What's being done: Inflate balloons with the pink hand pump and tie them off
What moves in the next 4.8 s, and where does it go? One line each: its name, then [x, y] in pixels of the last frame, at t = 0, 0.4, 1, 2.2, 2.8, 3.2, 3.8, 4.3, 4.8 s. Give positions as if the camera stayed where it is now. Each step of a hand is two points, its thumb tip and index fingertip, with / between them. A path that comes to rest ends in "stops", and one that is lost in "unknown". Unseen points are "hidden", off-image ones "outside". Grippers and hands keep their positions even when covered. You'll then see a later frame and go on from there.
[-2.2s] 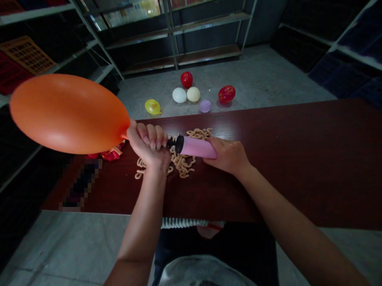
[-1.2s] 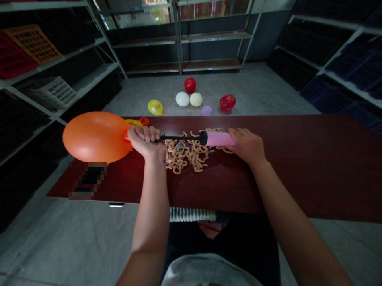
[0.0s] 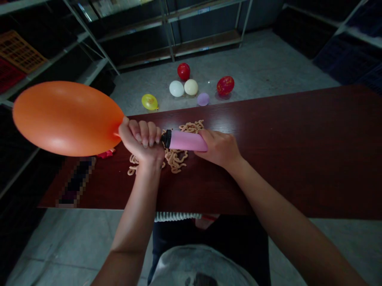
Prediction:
orange balloon: [68, 118] [66, 135] [53, 167] [67, 133] [44, 147] [34, 159] [92, 119] [63, 132] [60, 154]
pink hand pump: [185, 141] [180, 140] [191, 139] [181, 139] [192, 137] [198, 136] [187, 143] [185, 140] [199, 136]
left hand: [125, 115]/[137, 140] [108, 121]/[123, 140] [74, 135]/[103, 147] [121, 120]/[133, 139] [99, 129]/[113, 145] [86, 129]/[105, 149] [125, 117]/[140, 142] [115, 124]/[129, 144] [99, 130]/[114, 147]
right hand: [196, 147]/[199, 135] [194, 142]/[196, 131] [205, 140]/[212, 127] [192, 145]/[197, 133] [206, 139]/[210, 125] [211, 137]/[217, 127] [200, 148]/[200, 140] [200, 140]/[201, 131] [214, 134]/[219, 124]

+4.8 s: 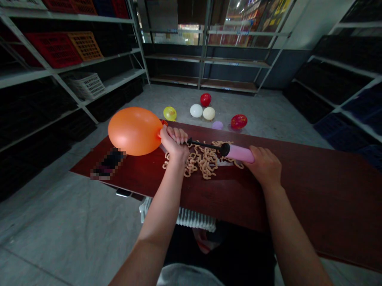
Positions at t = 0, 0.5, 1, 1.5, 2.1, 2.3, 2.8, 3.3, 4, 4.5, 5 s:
orange balloon: [135, 131] [136, 113] [175, 113] [146, 115] [128, 122] [133, 121] [174, 104] [152, 115] [133, 121] [167, 106] [154, 118]
pink hand pump: [238, 153] [237, 152] [226, 154] [225, 153] [235, 154] [231, 154] [228, 154] [227, 153] [236, 154] [228, 156] [225, 152]
left hand: [165, 123]/[172, 140] [175, 119]/[182, 139] [195, 120]/[199, 141] [176, 122]/[182, 139] [160, 121]/[167, 138] [168, 120]/[174, 138] [196, 118]/[201, 141] [177, 122]/[181, 138] [162, 121]/[168, 138] [195, 122]/[199, 142] [187, 121]/[192, 140]
right hand: [242, 156]/[247, 149] [237, 158]/[243, 153] [227, 162]/[232, 154] [230, 157]/[234, 150] [236, 157]/[244, 150] [234, 159]/[239, 153] [228, 162]/[232, 154] [232, 157]/[236, 150] [237, 159]/[244, 153] [228, 162]/[233, 156] [229, 157]/[233, 152]

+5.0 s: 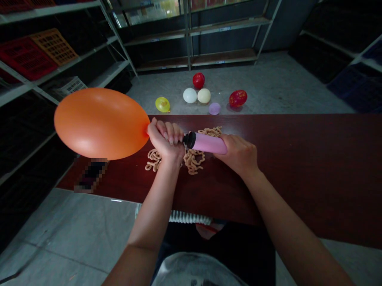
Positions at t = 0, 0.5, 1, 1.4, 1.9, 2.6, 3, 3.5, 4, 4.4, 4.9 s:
orange balloon: [101, 123] [93, 126] [79, 133] [111, 102] [84, 131] [93, 128] [69, 126] [121, 98] [83, 113] [69, 129] [67, 128]
pink hand pump: [207, 143] [217, 143] [212, 144] [209, 146] [208, 143] [220, 141] [216, 143] [209, 144] [210, 142] [216, 143] [216, 144]
left hand: [152, 116]/[162, 138] [132, 124]/[140, 140] [125, 123]/[135, 141] [158, 113]/[168, 139] [146, 118]/[157, 140] [129, 125]/[137, 140] [136, 113]/[148, 137] [162, 111]/[169, 136] [143, 119]/[150, 137] [127, 125]/[134, 140] [124, 118]/[136, 139]
right hand: [216, 146]/[220, 140] [228, 143]/[235, 136] [222, 145]/[230, 138] [215, 152]/[221, 144] [219, 145]/[221, 138] [229, 142]/[239, 136] [220, 146]/[228, 141] [214, 150]/[220, 142] [220, 145]/[225, 137] [226, 145]/[233, 136] [223, 148]/[229, 140]

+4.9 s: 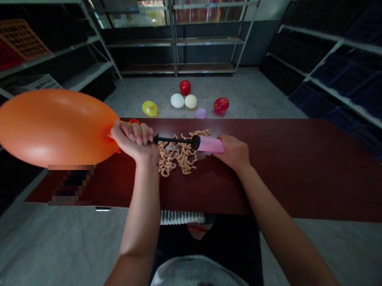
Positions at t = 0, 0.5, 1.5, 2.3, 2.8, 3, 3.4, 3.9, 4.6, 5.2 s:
orange balloon: [57, 128] [112, 74] [63, 127] [83, 98] [72, 158] [32, 164] outside [65, 98] [67, 122] [42, 131]
pink hand pump: [208, 144] [202, 147] [211, 144] [193, 154] [185, 169] [192, 170] [193, 162] [201, 161] [194, 160] [195, 161]
left hand: [119, 120]/[132, 140] [160, 112]/[168, 137] [125, 125]/[132, 142] [152, 125]/[150, 141] [117, 131]/[129, 146] [89, 124]/[110, 141] [67, 92]/[84, 115] [147, 103]/[159, 130] [137, 112]/[145, 135] [112, 113]/[122, 133]
right hand: [213, 149]/[218, 141] [204, 154]/[209, 144] [219, 146]/[223, 139] [198, 161]/[199, 149] [191, 177]/[197, 164] [200, 175]/[203, 165] [200, 166]/[204, 156] [202, 165]/[208, 152] [198, 166]/[204, 158] [201, 166]/[205, 159]

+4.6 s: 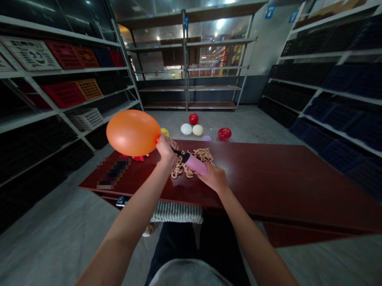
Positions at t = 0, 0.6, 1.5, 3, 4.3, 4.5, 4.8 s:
orange balloon: [134, 133] [122, 136] [130, 132] [131, 134] [147, 112] [139, 128] [111, 137]
pink hand pump: [195, 164] [196, 165] [194, 163] [194, 163] [199, 158] [197, 160] [191, 163]
left hand: [164, 131]/[167, 143] [151, 131]/[155, 141] [154, 129]/[153, 137] [164, 136]/[164, 145] [179, 127]/[182, 139] [171, 133]/[173, 142] [152, 136]/[154, 145]
right hand: [199, 172]/[203, 167] [201, 172]/[204, 168] [200, 172]/[203, 165] [197, 170]/[201, 162] [200, 166]/[205, 159] [197, 167]/[203, 158] [195, 170]/[200, 162]

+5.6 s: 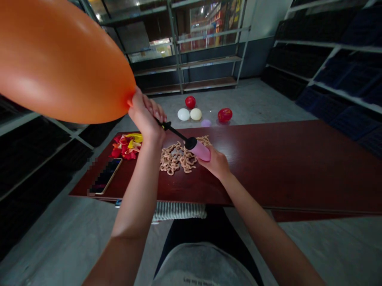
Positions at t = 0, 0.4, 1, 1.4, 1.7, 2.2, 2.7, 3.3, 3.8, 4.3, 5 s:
orange balloon: [60, 62] [127, 91] [80, 138] [21, 106] [50, 43] [129, 92] [96, 135] [1, 54] [133, 76] [92, 131] outside
pink hand pump: [199, 149] [201, 149] [188, 157] [190, 155] [200, 149] [201, 149] [189, 156] [196, 151] [202, 147] [190, 155] [196, 151]
left hand: [136, 88]/[145, 109] [175, 112]/[179, 127] [132, 132]/[134, 144] [101, 108]/[110, 126] [132, 81]/[143, 104] [175, 108]/[179, 125] [143, 130]/[142, 141] [112, 93]/[123, 114] [178, 107]/[182, 123] [142, 126]/[144, 139] [114, 88]/[126, 112]
right hand: [199, 158]/[204, 147] [199, 157]/[206, 148] [193, 163]/[198, 154] [194, 162]/[199, 151] [197, 157]/[205, 147] [199, 157]/[206, 148] [194, 163]/[199, 155] [197, 159]/[200, 150] [201, 156]/[206, 148] [194, 162]/[197, 152] [198, 160]/[202, 151]

